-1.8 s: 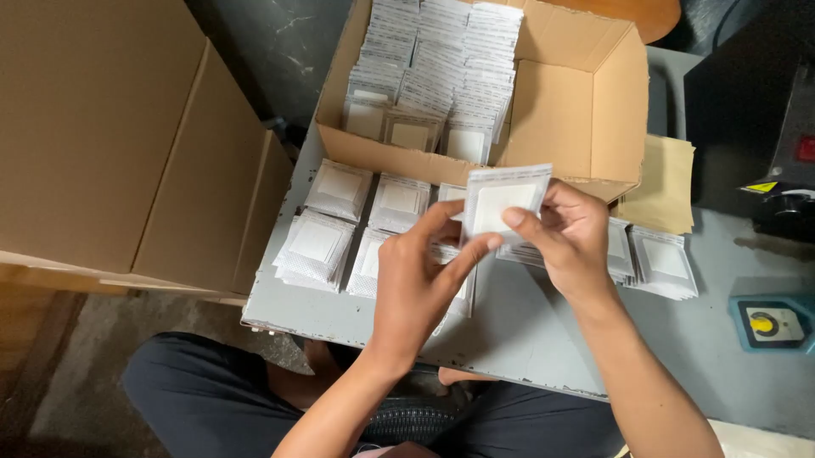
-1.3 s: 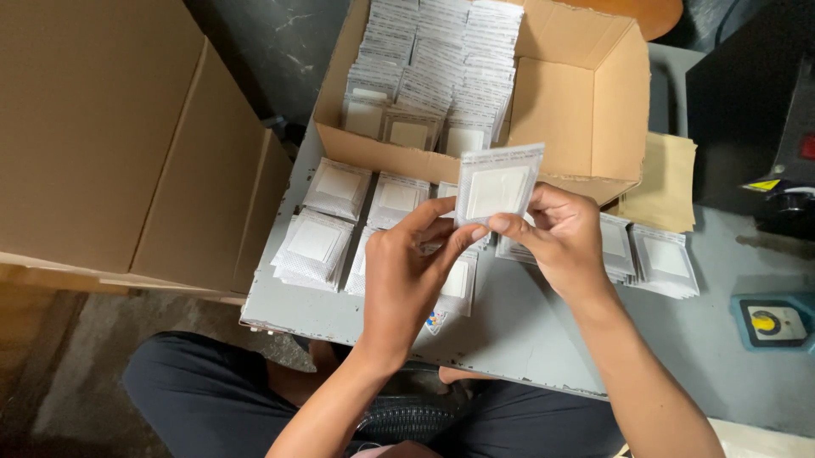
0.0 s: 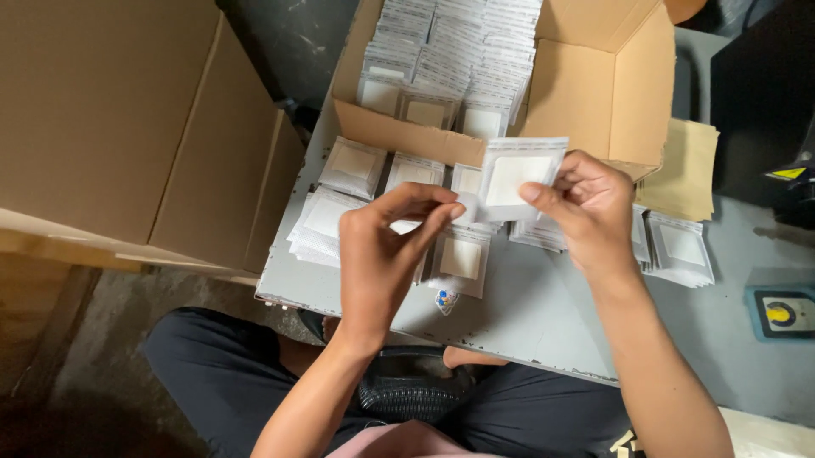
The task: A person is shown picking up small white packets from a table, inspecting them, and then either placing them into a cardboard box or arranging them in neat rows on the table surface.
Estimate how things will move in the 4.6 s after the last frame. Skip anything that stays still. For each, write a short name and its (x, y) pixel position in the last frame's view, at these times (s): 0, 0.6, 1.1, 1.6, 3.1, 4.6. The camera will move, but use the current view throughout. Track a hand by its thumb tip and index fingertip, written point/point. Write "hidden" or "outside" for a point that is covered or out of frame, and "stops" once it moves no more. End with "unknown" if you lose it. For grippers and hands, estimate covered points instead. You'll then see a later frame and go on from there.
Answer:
small white packet: (520, 181) (485, 227) (467, 260) (458, 260) (465, 260) (465, 260)
stack of white packets: (325, 225) (325, 225) (325, 225) (325, 225) (322, 229) (343, 240)
left hand: (464, 205)/(456, 197) (277, 229)/(279, 220) (270, 242)/(261, 216) (283, 242)/(277, 217) (284, 276)/(259, 241) (228, 266)/(212, 250)
right hand: (518, 186)/(535, 176) (486, 228)/(485, 212) (468, 262)/(468, 248) (423, 301)/(421, 265) (297, 267)/(288, 242) (496, 184)/(491, 190)

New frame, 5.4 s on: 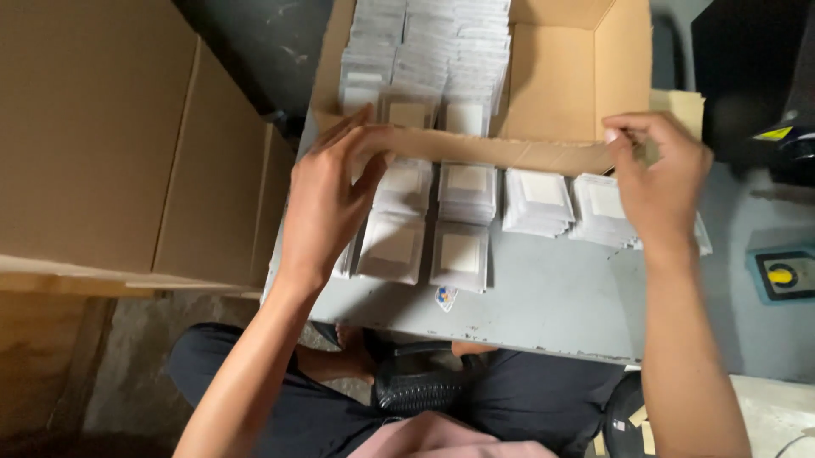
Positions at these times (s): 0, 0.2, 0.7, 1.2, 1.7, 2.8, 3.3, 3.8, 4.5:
small white packet: (465, 118) (465, 118) (465, 118) (463, 114) (460, 118) (489, 75) (478, 176) (499, 208) (482, 234)
left hand: (385, 159)/(397, 134) (406, 109)/(414, 92) (421, 61)/(424, 75) (425, 96)/(438, 68) (425, 90)/(446, 72) (411, 48)/(431, 22) (463, 128)/(460, 152) (473, 155)/(476, 181) (474, 138)/(474, 133)
right hand: (618, 131)/(608, 125) (624, 128)/(616, 122) (616, 117)/(609, 117) (472, 113)/(484, 103) (470, 110)/(486, 82) (519, 52)/(527, 51) (498, 144)/(500, 147) (480, 165)/(484, 163) (495, 188)/(481, 187)

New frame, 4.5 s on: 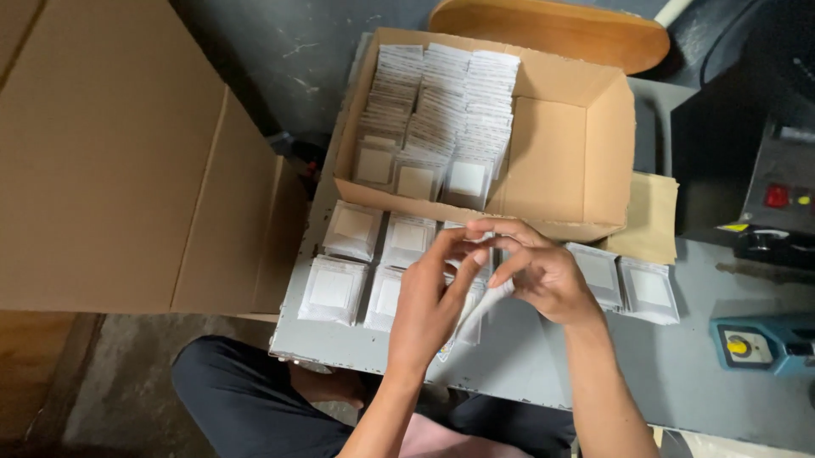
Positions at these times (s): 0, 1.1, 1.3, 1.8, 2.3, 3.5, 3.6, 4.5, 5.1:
small white packet: (481, 305) (492, 242) (486, 234) (469, 233) (499, 230) (484, 260) (483, 259) (480, 284) (476, 306)
left hand: (485, 250)/(483, 239) (489, 267)/(476, 269) (486, 262)/(474, 257) (460, 252)/(458, 280) (493, 273)/(480, 291) (470, 258)/(471, 260) (473, 257)/(472, 260) (472, 267)/(467, 265) (471, 272)/(453, 247)
right hand: (499, 290)/(486, 284) (535, 233)/(522, 221) (482, 268)/(490, 270) (510, 243)/(504, 257) (516, 238)/(519, 240) (493, 267)/(494, 266) (486, 269)/(490, 263) (492, 255)/(489, 257) (490, 290)/(480, 289)

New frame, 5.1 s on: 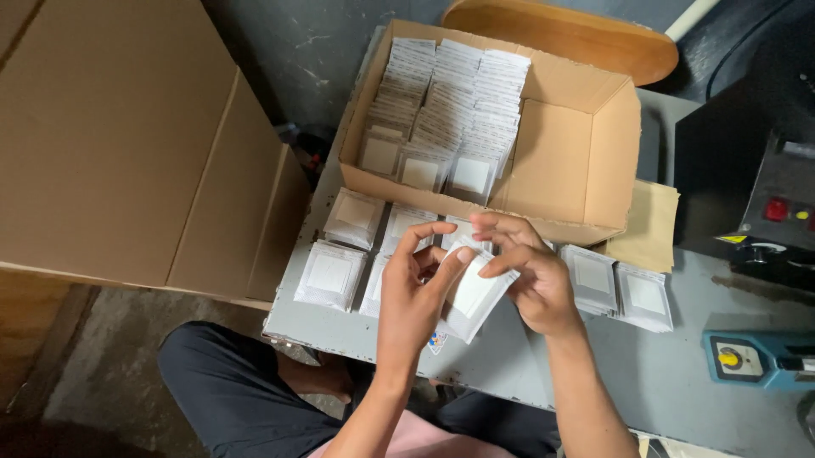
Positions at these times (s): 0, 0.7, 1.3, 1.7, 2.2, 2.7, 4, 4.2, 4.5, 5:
small white packet: (474, 291) (486, 272) (470, 264) (467, 253) (480, 256) (489, 275) (477, 288) (480, 261) (451, 267) (450, 256)
left hand: (472, 253)/(455, 229) (478, 277)/(464, 267) (447, 251)/(439, 241) (455, 263)/(438, 236) (463, 269)/(446, 238) (464, 265)/(460, 258) (456, 254)/(457, 251) (478, 277)/(445, 232) (426, 247)/(403, 216) (452, 278)/(404, 216)
right hand: (489, 275)/(480, 272) (507, 246)/(505, 252) (509, 244)/(509, 255) (493, 249)/(501, 257) (507, 239)/(506, 243) (497, 242)/(489, 240) (479, 245)/(480, 264) (498, 226)/(494, 233) (473, 282)/(469, 223) (484, 257)/(476, 255)

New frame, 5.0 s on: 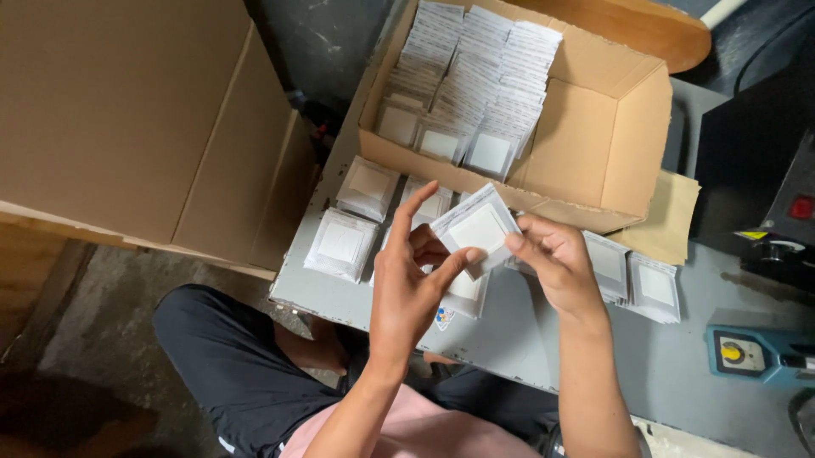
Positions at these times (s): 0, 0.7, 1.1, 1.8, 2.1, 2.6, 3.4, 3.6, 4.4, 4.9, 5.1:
small white packet: (478, 232) (521, 277) (476, 288) (467, 282) (466, 281) (465, 282) (466, 283) (468, 280) (469, 280) (473, 285) (473, 285)
left hand: (483, 253)/(435, 186) (428, 252)/(418, 228) (408, 302)/(408, 291) (462, 355)/(457, 314) (462, 347)/(453, 307) (462, 344)/(446, 296) (460, 353)/(447, 304) (460, 351)/(446, 301) (462, 360)/(449, 304) (455, 357)/(453, 332) (454, 344)/(453, 312)
right hand: (509, 236)/(500, 234) (526, 296)/(528, 292) (491, 305)/(499, 285) (494, 306)/(501, 287) (488, 313)/(492, 296) (484, 317)/(488, 301) (461, 309)/(465, 289) (465, 308)/(467, 287) (464, 307)/(467, 294) (519, 296)/(514, 289) (544, 288)/(540, 281)

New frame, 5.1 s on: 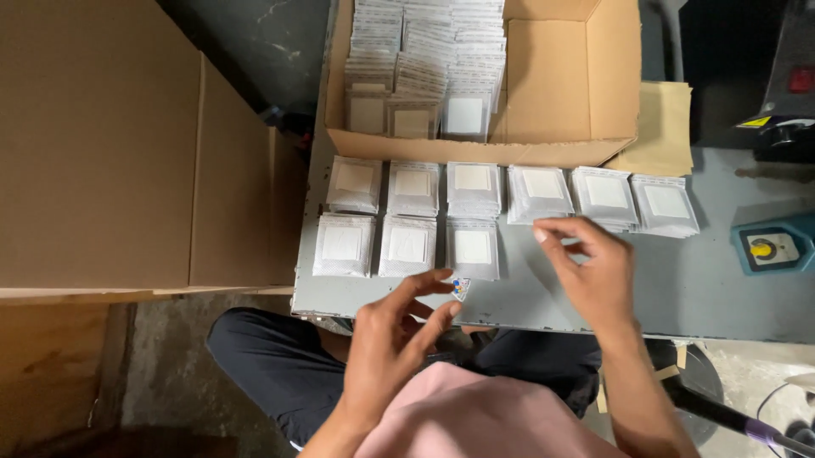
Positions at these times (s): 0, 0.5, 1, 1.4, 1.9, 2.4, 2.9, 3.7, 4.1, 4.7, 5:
small white packet: (463, 116) (463, 116) (474, 118) (499, 74) (522, 141) (500, 174) (536, 210) (512, 167) (521, 148) (491, 153) (497, 140)
left hand: (457, 308)/(452, 279) (453, 122)/(444, 105) (459, 101)/(452, 86) (481, 72)/(455, 33) (498, 101)/(503, 124) (479, 138)/(484, 146) (494, 147)/(482, 129) (509, 179)/(494, 183) (515, 175)/(494, 162) (478, 175)/(472, 170) (477, 179)/(469, 166)
right hand: (540, 233)/(535, 228) (511, 115)/(510, 108) (500, 116)/(496, 114) (526, 70)/(535, 59) (536, 117)/(542, 122) (556, 132)/(538, 137) (543, 171)/(536, 169) (551, 134)/(545, 142) (525, 154)/(530, 147) (496, 175)/(497, 184) (518, 150)/(501, 174)

